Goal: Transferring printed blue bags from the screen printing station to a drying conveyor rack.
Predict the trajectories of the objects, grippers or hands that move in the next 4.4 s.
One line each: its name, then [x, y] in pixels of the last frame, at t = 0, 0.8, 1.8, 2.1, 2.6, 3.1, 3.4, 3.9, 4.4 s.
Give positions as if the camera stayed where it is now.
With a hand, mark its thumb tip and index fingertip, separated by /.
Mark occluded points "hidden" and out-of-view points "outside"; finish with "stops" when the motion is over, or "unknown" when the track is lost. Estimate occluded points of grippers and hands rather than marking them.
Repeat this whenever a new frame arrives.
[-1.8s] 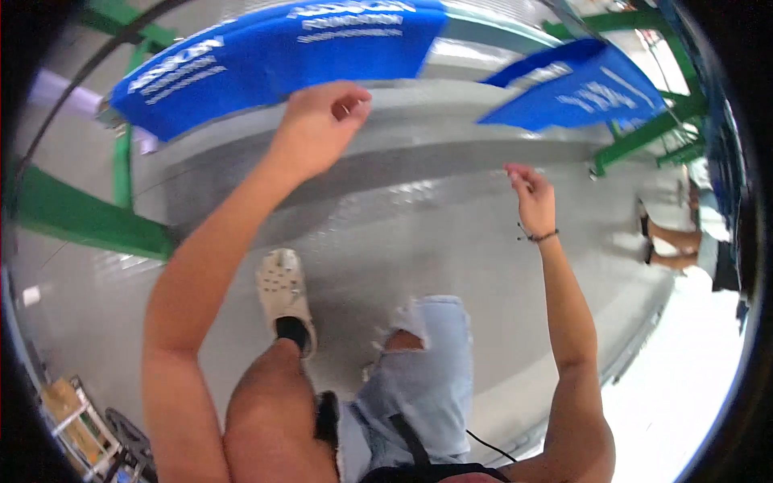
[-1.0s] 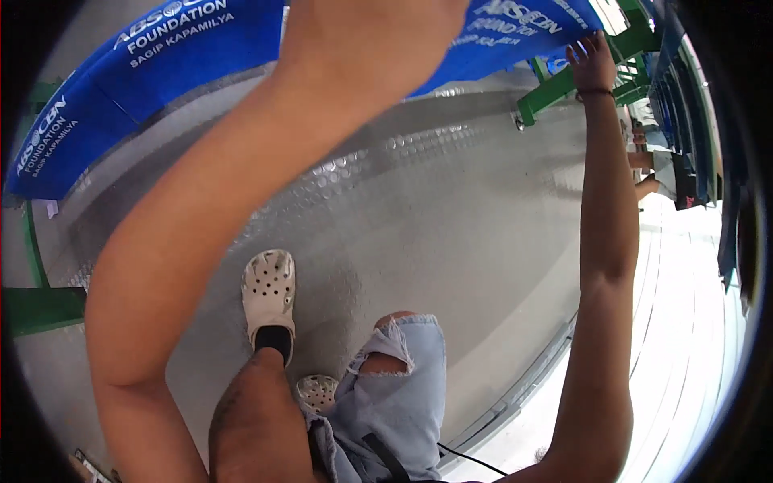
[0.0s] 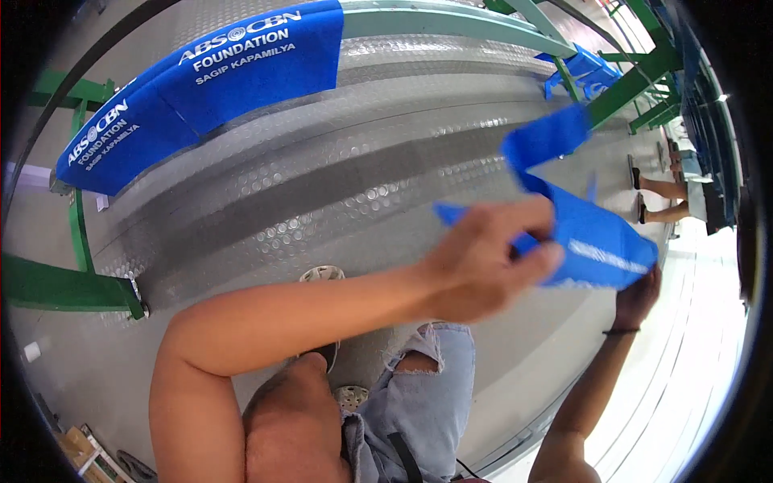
blue printed tote bag: [589, 242] [414, 101] [405, 30] [415, 22] [413, 31] [404, 34] [411, 29] [419, 29] [413, 14]
left hand: [551, 248]/[543, 243] [289, 59]/[358, 66] outside outside outside [356, 69]/[326, 60] [351, 60]/[339, 60] [357, 31]/[363, 41] [346, 37]/[350, 40]
right hand: [653, 259]/[642, 240] [584, 104]/[541, 101] [504, 11]/[482, 4] [505, 9]/[489, 3] [496, 5]/outside [482, 1]/outside [487, 33]/[494, 28] [492, 19]/[496, 17] [483, 57]/[486, 50]

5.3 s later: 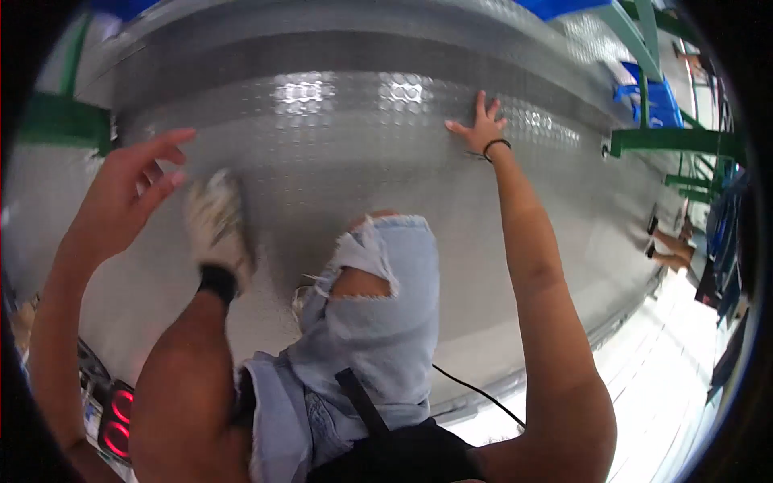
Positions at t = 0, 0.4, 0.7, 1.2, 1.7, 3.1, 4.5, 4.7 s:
left hand: [166, 158]/[178, 121] [172, 199]/[172, 168] [119, 256]/[111, 238] [136, 379]/[127, 363] outside [674, 345]/[670, 335] [730, 298]/[729, 296] [736, 299]/[737, 298]
right hand: [443, 127]/[480, 92] [447, 134]/[469, 108] [372, 202]/[381, 169] [255, 349]/[265, 330] outside [603, 394]/[597, 386] [686, 288]/[684, 285] [688, 276]/[686, 274]

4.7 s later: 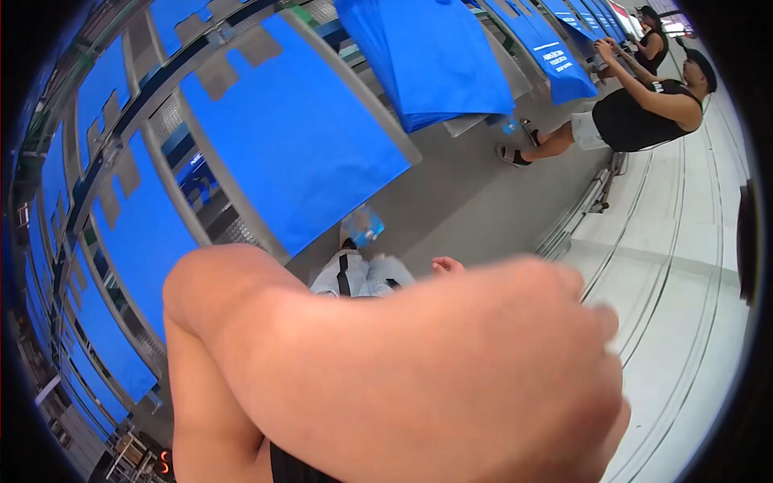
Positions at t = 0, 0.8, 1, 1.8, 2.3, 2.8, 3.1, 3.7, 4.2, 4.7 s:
blue printed tote bag: [553, 58] [553, 58] [553, 58] [548, 42] [559, 36] [603, 57] [647, 62] [649, 112] [576, 156] [492, 152]
left hand: [512, 386]/[580, 349] [514, 160]/[516, 155] [535, 109]/[537, 105] [592, 90]/[591, 87] [592, 91]/[591, 91] [617, 58]/[614, 56] [656, 49]/[656, 46] [633, 126]/[630, 123] [567, 189]/[563, 191] [496, 171]/[491, 172]
right hand: [434, 267]/[434, 262] [521, 208]/[519, 209] [536, 174]/[534, 173] [572, 96]/[564, 92] [580, 101]/[571, 90] [591, 87]/[588, 84] [645, 74]/[646, 70] [654, 94]/[655, 91] [568, 122]/[565, 119] [487, 103]/[483, 100]

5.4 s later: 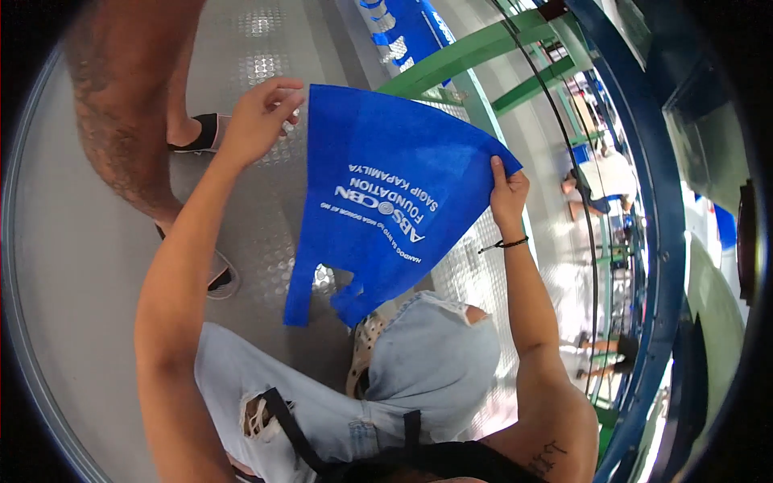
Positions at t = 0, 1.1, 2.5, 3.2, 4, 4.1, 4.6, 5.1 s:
blue printed tote bag: [389, 193] [474, 173] [491, 153] [502, 178] [497, 172] [495, 170] [494, 168] [469, 171]
left hand: [298, 101]/[298, 97] [219, 274]/[197, 237] [221, 275]/[196, 239] [342, 239]/[343, 218] [330, 266]/[333, 244] [330, 262]/[333, 241] [436, 128]/[431, 109] [333, 207]/[331, 188]
right hand: [493, 158]/[488, 156] [503, 199]/[510, 180] [570, 121]/[570, 126] [571, 108]/[575, 114] [576, 139]/[578, 139] [584, 141]/[589, 131] [580, 124]/[579, 118] [518, 116]/[528, 128]

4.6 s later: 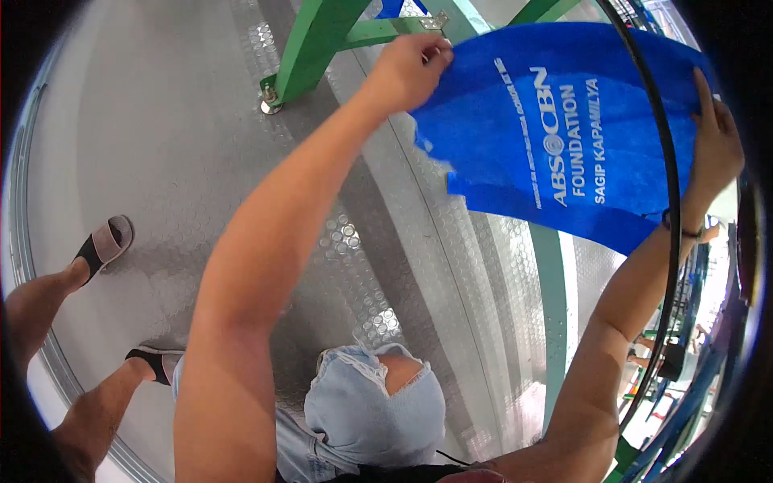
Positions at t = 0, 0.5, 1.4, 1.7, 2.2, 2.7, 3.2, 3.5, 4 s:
blue printed tote bag: [556, 135] [529, 113] [505, 109] [506, 109] [492, 122] [503, 131] stops
left hand: [450, 67]/[441, 35] [324, 190]/[317, 166] [327, 200]/[323, 176] [280, 245]/[282, 216] [216, 340]/[208, 307] [233, 395]/[226, 368] [197, 428]/[180, 407] [193, 450]/[186, 435] unknown
right hand: [696, 90]/[694, 77] [595, 41]/[610, 61] [537, 181]/[583, 162] [540, 171]/[571, 160] [516, 212]/[582, 196] outside unknown

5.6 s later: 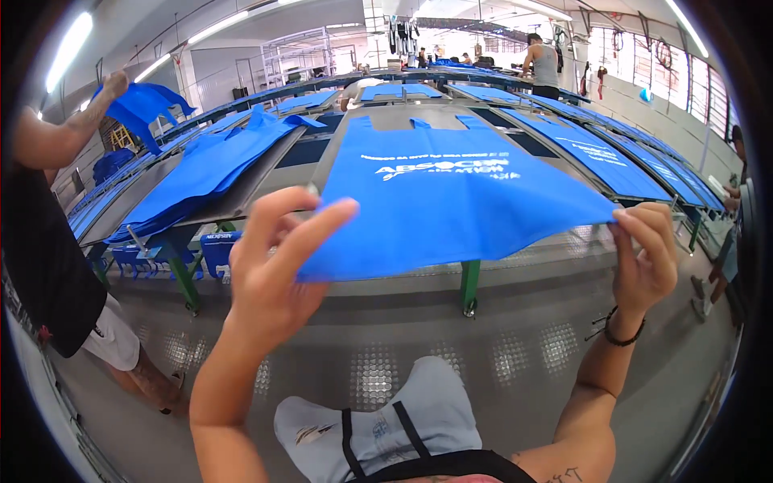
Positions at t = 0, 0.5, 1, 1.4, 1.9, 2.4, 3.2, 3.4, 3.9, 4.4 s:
blue printed tote bag: [435, 187] [466, 467] [549, 444] [522, 422] [330, 314] [233, 320] [287, 285] [287, 261] [288, 215] [262, 237]
left hand: [331, 248]/[328, 196] [589, 370]/[622, 361] [545, 455]/[560, 448] [515, 334]/[515, 330] [315, 310]/[314, 294] [202, 306]/[199, 300] [240, 245]/[241, 247] unknown

